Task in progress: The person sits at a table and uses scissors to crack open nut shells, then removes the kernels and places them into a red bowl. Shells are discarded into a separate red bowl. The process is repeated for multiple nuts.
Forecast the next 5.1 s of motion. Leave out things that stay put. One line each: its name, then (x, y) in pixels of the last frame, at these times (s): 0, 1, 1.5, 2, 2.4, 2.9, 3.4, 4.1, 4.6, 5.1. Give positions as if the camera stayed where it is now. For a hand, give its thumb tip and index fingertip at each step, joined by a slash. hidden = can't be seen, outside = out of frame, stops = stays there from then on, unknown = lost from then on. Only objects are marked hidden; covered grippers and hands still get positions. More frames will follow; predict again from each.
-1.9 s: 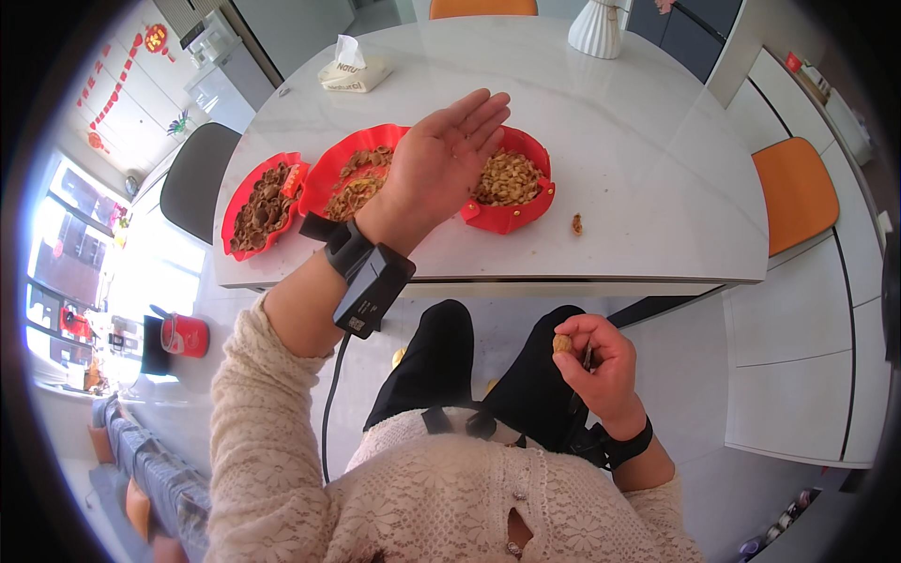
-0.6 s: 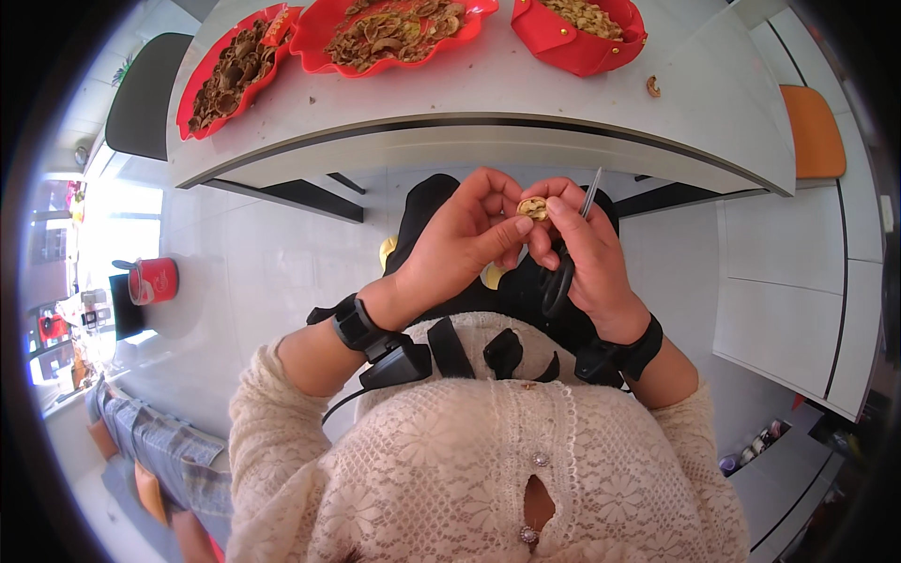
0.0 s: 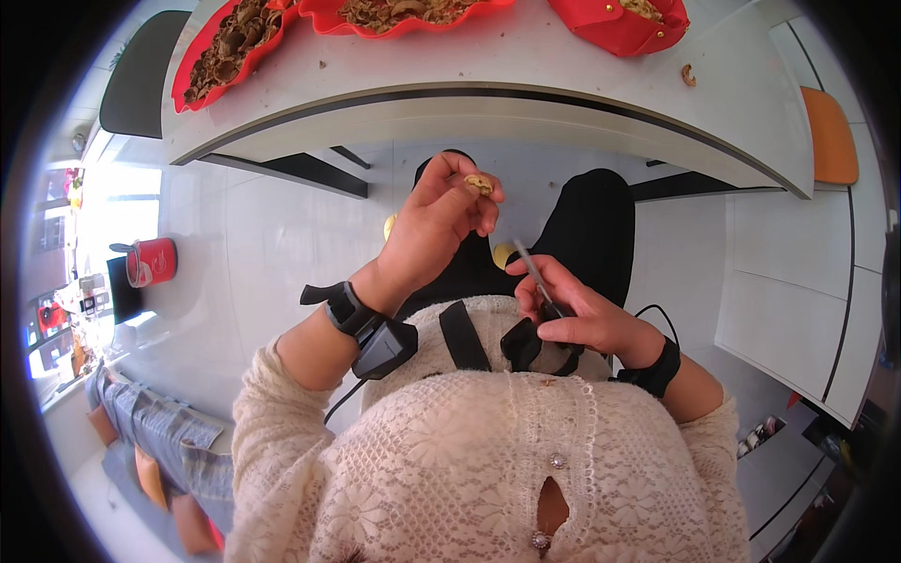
black-handled scissors: (542, 287) (558, 247) (559, 244) (560, 241) (553, 240) (553, 243) (548, 234) (553, 231) (556, 235) (562, 232)
cracked walnut piece: (479, 184) (497, 201) (498, 199) (504, 197) (499, 192) (503, 191) (496, 188) (499, 187) (493, 188) (502, 188)
left hand: (475, 183)/(485, 172) (485, 192)/(517, 187) (487, 192)/(516, 186) (493, 190)/(522, 181) (485, 184)/(514, 175) (491, 187)/(519, 177) (483, 182)/(512, 171) (481, 175)/(514, 175) (475, 172)/(515, 168) (479, 172)/(520, 162)
right hand: (542, 328)/(514, 270) (562, 253)/(541, 227) (585, 224)/(536, 220) (596, 231)/(541, 213) (587, 226)/(537, 217) (578, 241)/(539, 221) (577, 230)/(532, 209) (584, 229)/(535, 206) (589, 244)/(541, 213) (592, 232)/(542, 208)

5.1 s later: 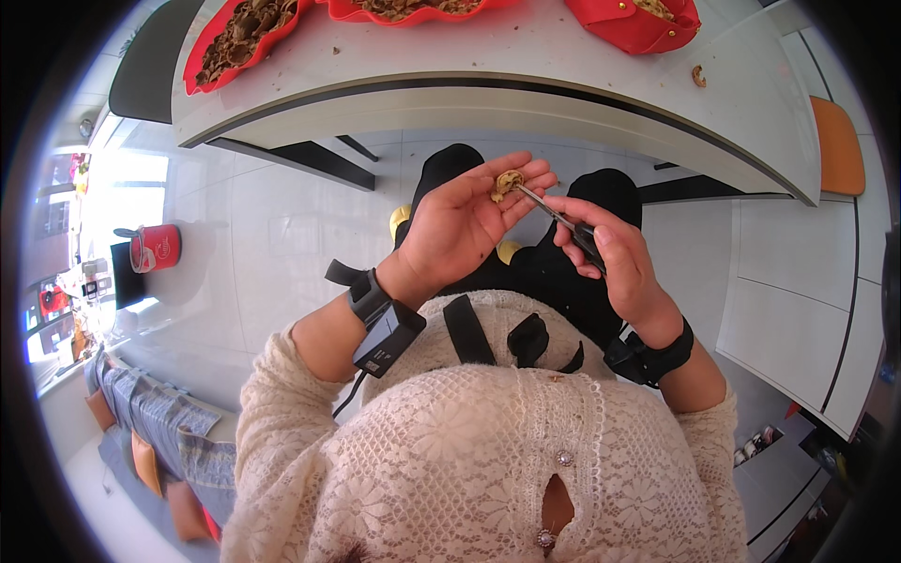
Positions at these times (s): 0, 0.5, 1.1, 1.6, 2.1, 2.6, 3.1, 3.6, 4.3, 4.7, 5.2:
black-handled scissors: (569, 225) (564, 230) (579, 220) (584, 202) (550, 187) (551, 181) (599, 151) (634, 123) (623, 117) (621, 122) (593, 122)
cracked walnut piece: (510, 180) (500, 187) (516, 182) (542, 175) hidden hidden hidden (533, 89) (517, 77) (524, 76) (514, 73)
walnut kernel bits: (497, 197) (501, 197) (506, 198) hidden hidden hidden hidden hidden (509, 107) (519, 107) (509, 106)
left hand: (487, 163)/(529, 155) (486, 166)/(532, 180) (498, 168)/(536, 177) (527, 171)/(547, 168) (490, 146)/(518, 157) (459, 89)/(495, 138) (479, 54)/(524, 105) (514, 39)/(560, 87) (492, 47)/(548, 73) (502, 54)/(553, 73) (496, 62)/(546, 74)
right hand: (599, 226)/(549, 201) (592, 235)/(545, 205) (605, 230)/(562, 196) (600, 232)/(578, 196) (572, 199)/(542, 179) (580, 212)/(545, 162) (621, 187)/(588, 128) (686, 111)/(597, 101) (682, 109)/(594, 95) (671, 114)/(595, 97) (636, 122)/(572, 94)

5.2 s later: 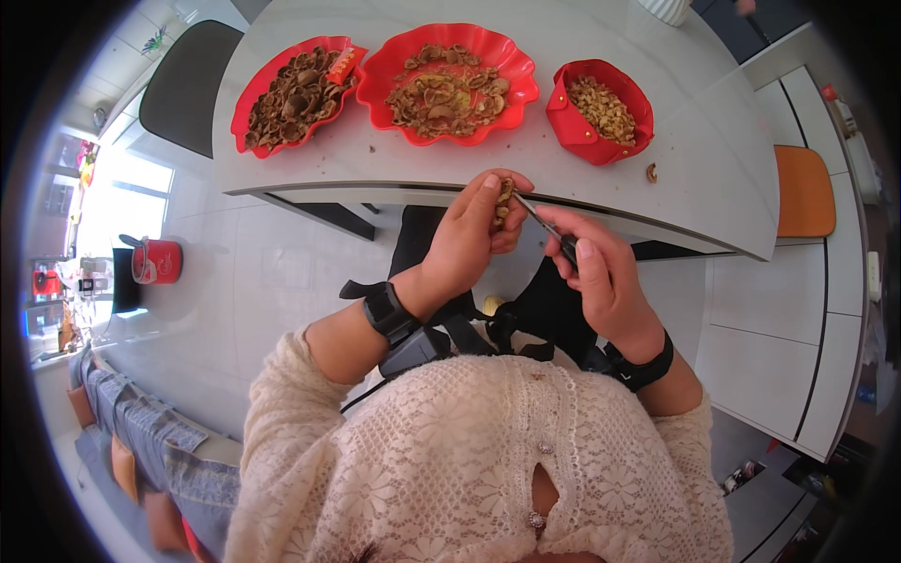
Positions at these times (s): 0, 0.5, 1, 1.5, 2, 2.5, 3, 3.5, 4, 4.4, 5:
black-handled scissors: (555, 235) (545, 243) (563, 247) stops
cracked walnut piece: (505, 187) (500, 197) (501, 198) (501, 203) (500, 209) (515, 204) (509, 205) stops
left hand: (493, 178)/(529, 187) (486, 182)/(517, 204) (487, 182)/(524, 202) (489, 184)/(525, 206) (487, 180)/(522, 213) (498, 185)/(533, 209) (495, 183)/(537, 204) (494, 189)/(520, 211) (496, 190)/(528, 199) stops
right hand: (582, 238)/(544, 211) (579, 239)/(533, 216) (602, 237)/(545, 222) (597, 252)/(552, 231) (602, 253)/(548, 232) (586, 259)/(554, 227) (601, 235)/(551, 225) (596, 247)/(547, 228) (594, 241)/(548, 224) (603, 236)/(551, 219) (580, 255)/(552, 228)

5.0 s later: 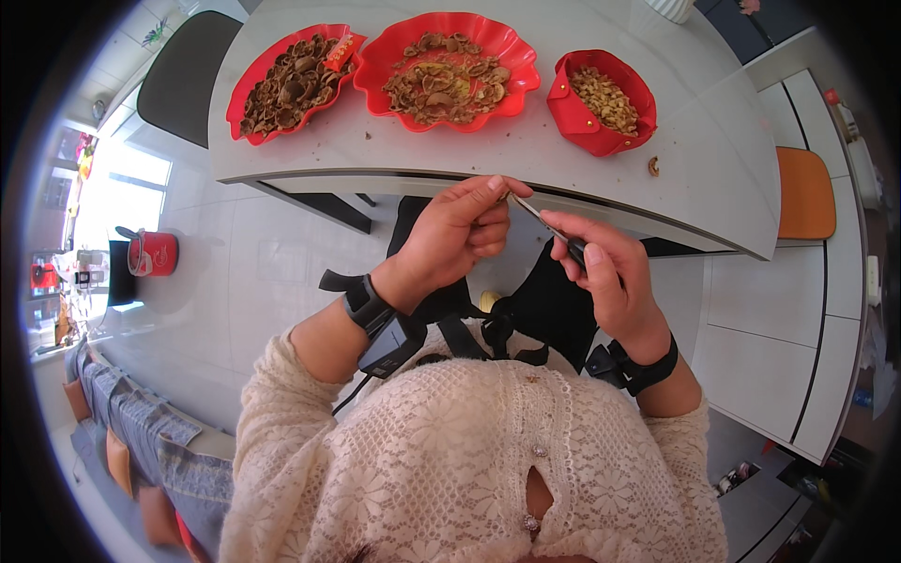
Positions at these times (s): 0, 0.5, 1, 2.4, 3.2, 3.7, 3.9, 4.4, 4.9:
black-handled scissors: (562, 236) (557, 227) (567, 230) (571, 226) (632, 209) (684, 164) (683, 153) (680, 153) (671, 149)
cracked walnut piece: (503, 196) (492, 195) (500, 198) (506, 204) (466, 176) (279, 73) hidden hidden hidden
walnut kernel bits: hidden hidden hidden hidden (439, 205) hidden hidden hidden (534, 69)
left hand: (495, 179)/(526, 196) (483, 173)/(518, 196) (490, 174)/(526, 199) (496, 177)/(533, 204) (448, 155)/(492, 163) (268, 67)/(306, 58) (255, 66)/(286, 56) (311, 57)/(330, 47) (527, 15)/(582, 37)
right hand: (581, 246)/(552, 218) (586, 227)/(542, 208) (603, 217)/(550, 208) (611, 196)/(549, 205) (683, 195)/(614, 178) (716, 176)/(683, 139) (713, 162)/(683, 128) (709, 155)/(677, 123) (703, 155)/(670, 123)

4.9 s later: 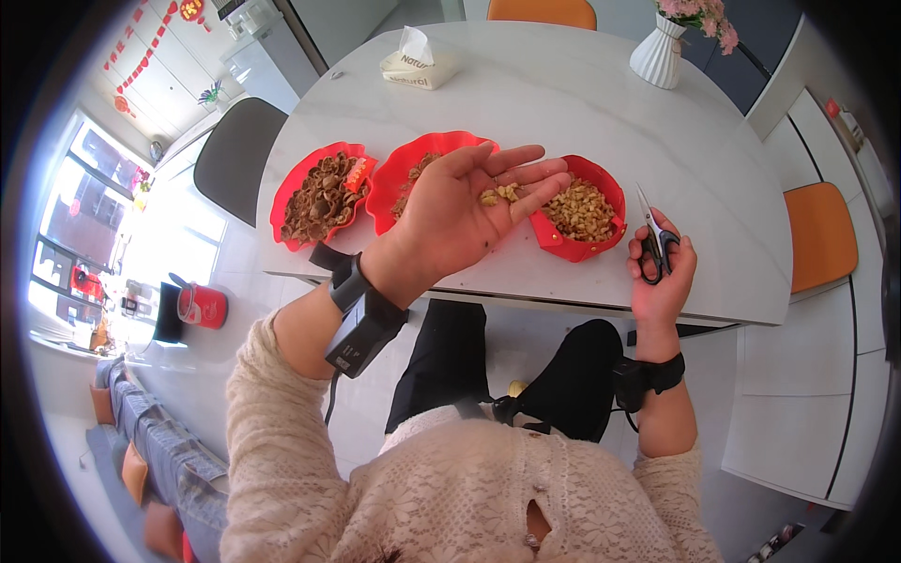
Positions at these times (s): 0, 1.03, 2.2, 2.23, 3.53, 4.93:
black-handled scissors: (655, 236) (647, 235) (658, 234) (657, 234) (652, 235) (536, 364)
left hand: (485, 144)/(540, 152) (537, 134)/(561, 120) (419, 196)/(429, 196) (419, 202)/(429, 202) (416, 188)/(430, 176) (461, 304)/(506, 312)
right hand: (686, 237)/(652, 210) (678, 234)/(645, 209) (685, 230)/(652, 209) (684, 230)/(652, 209) (682, 230)/(649, 209) (574, 363)/(532, 344)

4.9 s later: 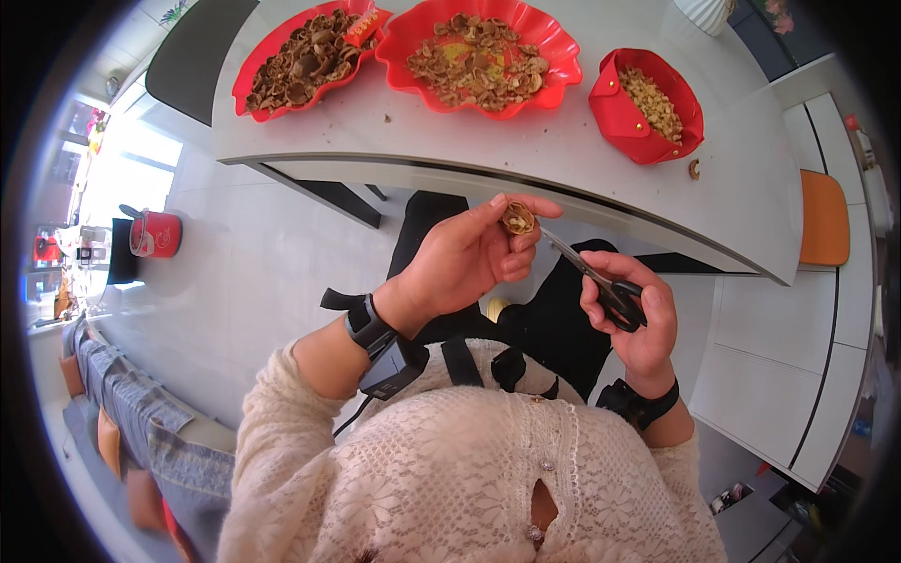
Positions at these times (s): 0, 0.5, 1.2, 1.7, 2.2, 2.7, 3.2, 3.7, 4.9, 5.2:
black-handled scissors: (597, 279) (571, 297) (573, 308) (563, 302) (550, 302) (559, 309) (574, 301) (580, 300) (566, 307) (565, 309)
cracked walnut piece: (518, 218) (510, 244) (518, 259) (515, 257) (509, 259) (518, 265) (518, 269) (523, 257) (514, 278) (511, 277)
left hand: (500, 192)/(555, 209) (496, 230)/(537, 236) (508, 244)/(540, 258) (500, 227)/(534, 261) (493, 230)/(527, 260) (509, 239)/(536, 269) (510, 244)/(543, 264) (509, 246)/(544, 238) (511, 241)/(525, 285) (512, 242)/(518, 289)
right hand: (655, 282)/(586, 253) (597, 300)/(558, 274) (600, 304)/(559, 285) (599, 294)/(549, 278) (583, 305)/(538, 277) (599, 296)/(543, 286) (612, 300)/(563, 279) (617, 298)/(570, 277) (588, 306)/(554, 289) (582, 308)/(551, 292)

